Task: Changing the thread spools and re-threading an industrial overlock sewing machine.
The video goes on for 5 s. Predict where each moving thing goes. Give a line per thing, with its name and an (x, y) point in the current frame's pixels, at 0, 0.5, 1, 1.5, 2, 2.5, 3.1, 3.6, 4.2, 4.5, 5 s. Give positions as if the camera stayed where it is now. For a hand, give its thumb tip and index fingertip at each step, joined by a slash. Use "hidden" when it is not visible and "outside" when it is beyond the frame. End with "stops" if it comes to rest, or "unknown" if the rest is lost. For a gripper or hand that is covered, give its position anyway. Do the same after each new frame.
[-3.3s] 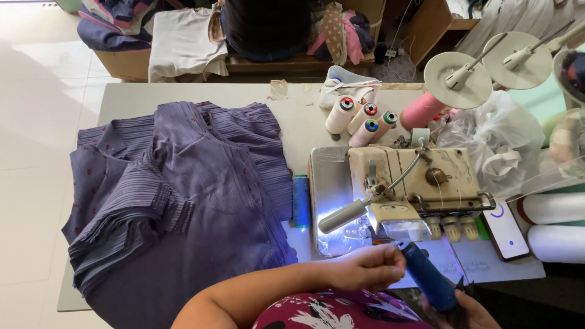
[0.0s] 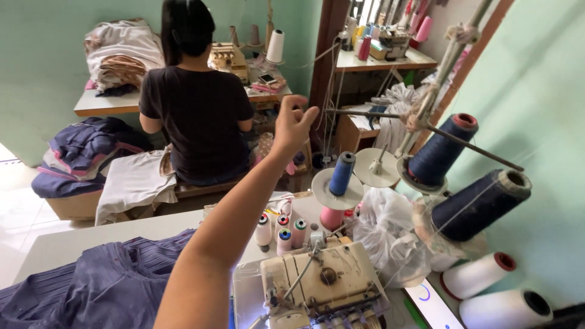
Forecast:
black thread snips: hidden hidden hidden (277, 169) (316, 112) (357, 112) (381, 115) (380, 138) (372, 145) (385, 153) (362, 140)
left hand: (316, 110)/(303, 102) (316, 97)/(310, 116) (268, 124)/(258, 148) (236, 143)/(233, 170) (268, 185)/(266, 196) (309, 105)/(341, 99) (297, 110)/(299, 118) (336, 144)/(339, 145) (335, 123)/(336, 126) (325, 121)/(324, 126) (327, 125)/(326, 130)

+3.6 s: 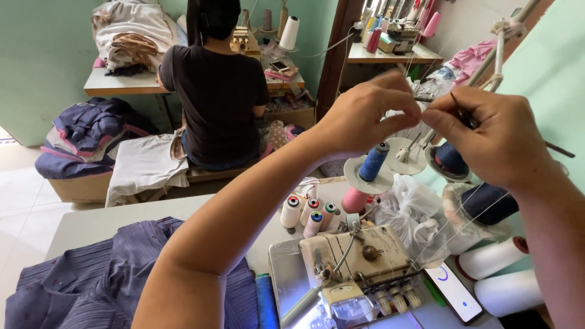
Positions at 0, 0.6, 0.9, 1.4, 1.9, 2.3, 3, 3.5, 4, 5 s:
black thread snips: (464, 114) (449, 122) (466, 129) (442, 116) (419, 190) (429, 129) (445, 154) (444, 162) (423, 165) hidden
left hand: (419, 119)/(418, 121) (418, 99)/(413, 104) (408, 98)/(401, 103) (410, 102)/(403, 107) (384, 106)/(375, 108) (392, 114)/(391, 117) (384, 113)/(386, 111) (386, 129)/(393, 113) (379, 122)/(379, 123) (311, 123)/(319, 98)
right hand: (427, 116)/(428, 116) (418, 123)/(415, 126) (426, 123)/(429, 117) (406, 110)/(416, 119) (399, 212)/(408, 214) (395, 141)/(389, 131) (413, 161)/(412, 162) (413, 170)/(412, 174) (402, 174)/(400, 179) unknown

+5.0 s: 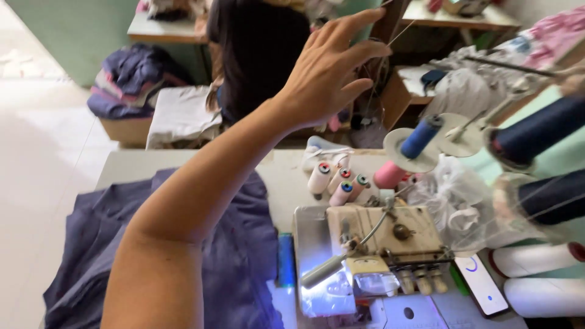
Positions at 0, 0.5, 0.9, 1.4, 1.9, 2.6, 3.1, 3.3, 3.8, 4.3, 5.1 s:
blue thread spool with green core: (286, 260) (283, 261) (276, 261) (278, 299) (351, 306) (344, 306) (320, 303) (289, 311) (250, 287) stops
black thread snips: hidden hidden hidden (365, 328) (390, 318) outside outside outside (276, 325) (272, 322) (280, 308)
left hand: (369, 85)/(386, 54) (287, 249)/(284, 234) (278, 250)/(274, 223) (262, 295)/(258, 272) (305, 301)/(301, 304) (305, 307)/(303, 299) (264, 290)/(264, 293) (216, 271)/(217, 277) (162, 264)/(161, 243) (227, 316)/(217, 275) (227, 308)/(222, 311)

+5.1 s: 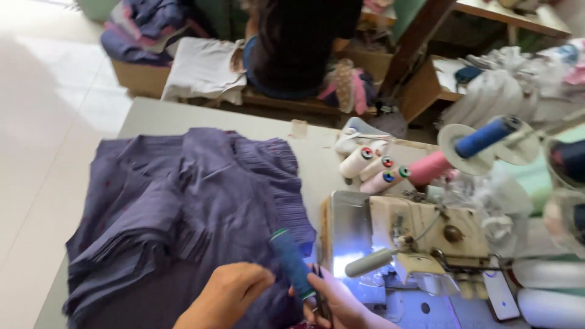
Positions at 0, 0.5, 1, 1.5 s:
blue thread spool with green core: (292, 263) (288, 262) (287, 217) (352, 168)
black thread snips: (319, 291) (323, 272) (330, 289) outside
left hand: (270, 285)/(264, 287) (274, 261)/(272, 275) (290, 226)/(287, 214) (353, 178)/(350, 166)
right hand: (307, 274)/(299, 277) (300, 285)/(302, 261) (307, 306)/(315, 254) outside/(419, 321)

